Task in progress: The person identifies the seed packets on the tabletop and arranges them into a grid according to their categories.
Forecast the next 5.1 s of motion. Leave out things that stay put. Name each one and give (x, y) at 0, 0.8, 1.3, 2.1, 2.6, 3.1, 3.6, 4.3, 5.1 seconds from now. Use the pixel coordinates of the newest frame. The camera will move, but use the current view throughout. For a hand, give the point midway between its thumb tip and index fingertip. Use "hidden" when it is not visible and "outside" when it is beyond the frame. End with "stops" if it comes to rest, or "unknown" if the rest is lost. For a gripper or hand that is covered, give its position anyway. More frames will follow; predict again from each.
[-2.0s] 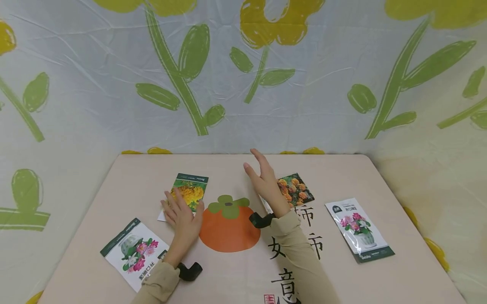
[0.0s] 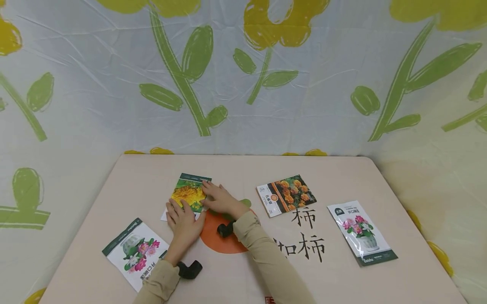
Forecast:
yellow sunflower seed packet: (186, 198) (188, 198) (189, 198) (192, 196) (193, 197) (194, 198) (197, 201) (201, 204) (202, 206)
left hand: (201, 205) (200, 200) (200, 195) (203, 191) (208, 192) (210, 194) (214, 199) (218, 206) (216, 211)
right hand: (208, 194) (213, 198) (214, 201) (216, 204) (218, 206) (222, 204) (224, 203) (225, 204) (222, 207)

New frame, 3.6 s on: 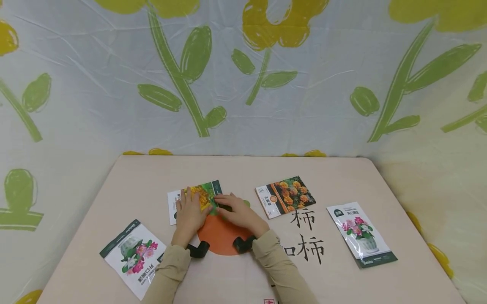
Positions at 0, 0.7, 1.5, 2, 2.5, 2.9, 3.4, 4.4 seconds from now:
yellow sunflower seed packet: (196, 202) (199, 205) (200, 207) (201, 206) (203, 203) (204, 200) (207, 195) (216, 187)
left hand: (213, 200) (217, 207) (215, 212) (216, 215) (217, 212) (218, 209) (216, 204) (224, 193)

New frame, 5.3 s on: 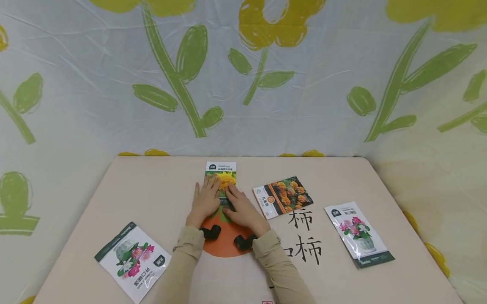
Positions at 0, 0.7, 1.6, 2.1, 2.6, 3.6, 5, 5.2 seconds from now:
orange marigold seed packet: (283, 198) (283, 198) (283, 198) (283, 196) (283, 197) (282, 196) (273, 186) (273, 186)
right hand: (233, 199) (233, 198) (241, 189) (280, 180) (284, 186) (280, 187) (270, 183) (269, 183)

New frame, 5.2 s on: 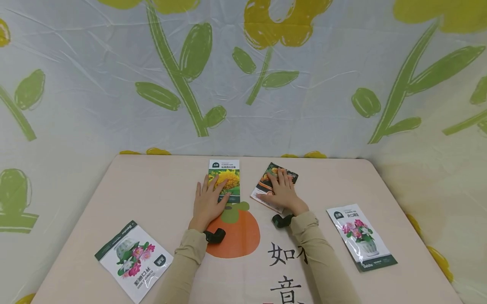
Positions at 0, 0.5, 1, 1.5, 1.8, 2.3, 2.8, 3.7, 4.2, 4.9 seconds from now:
orange marigold seed packet: (275, 187) (274, 185) (273, 185) (274, 185) (272, 184) (271, 183) (270, 182) (266, 181) stops
right hand: (271, 183) (271, 183) (281, 177) (278, 184) (277, 184) (275, 184) (272, 182) unknown

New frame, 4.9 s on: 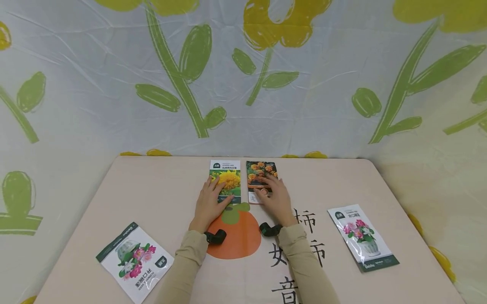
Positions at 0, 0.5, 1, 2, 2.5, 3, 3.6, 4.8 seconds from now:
right hand: (266, 185) (264, 188) (262, 188) (260, 188) (260, 189) (260, 188) (261, 188) (287, 178)

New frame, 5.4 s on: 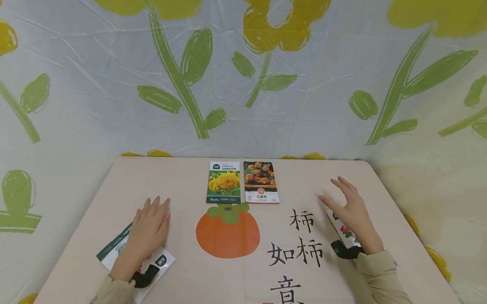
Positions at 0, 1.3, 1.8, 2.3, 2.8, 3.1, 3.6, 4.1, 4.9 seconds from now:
pink lotus seed packet: (135, 260) (136, 260) (138, 259) (137, 258) (137, 258) (137, 257) (137, 252) (139, 249) (143, 248)
left hand: (178, 208) (153, 248) (153, 246) (156, 244) (157, 262) (157, 264) (161, 255) (162, 249) (160, 242)
right hand: (335, 189) (352, 224) (351, 224) unknown

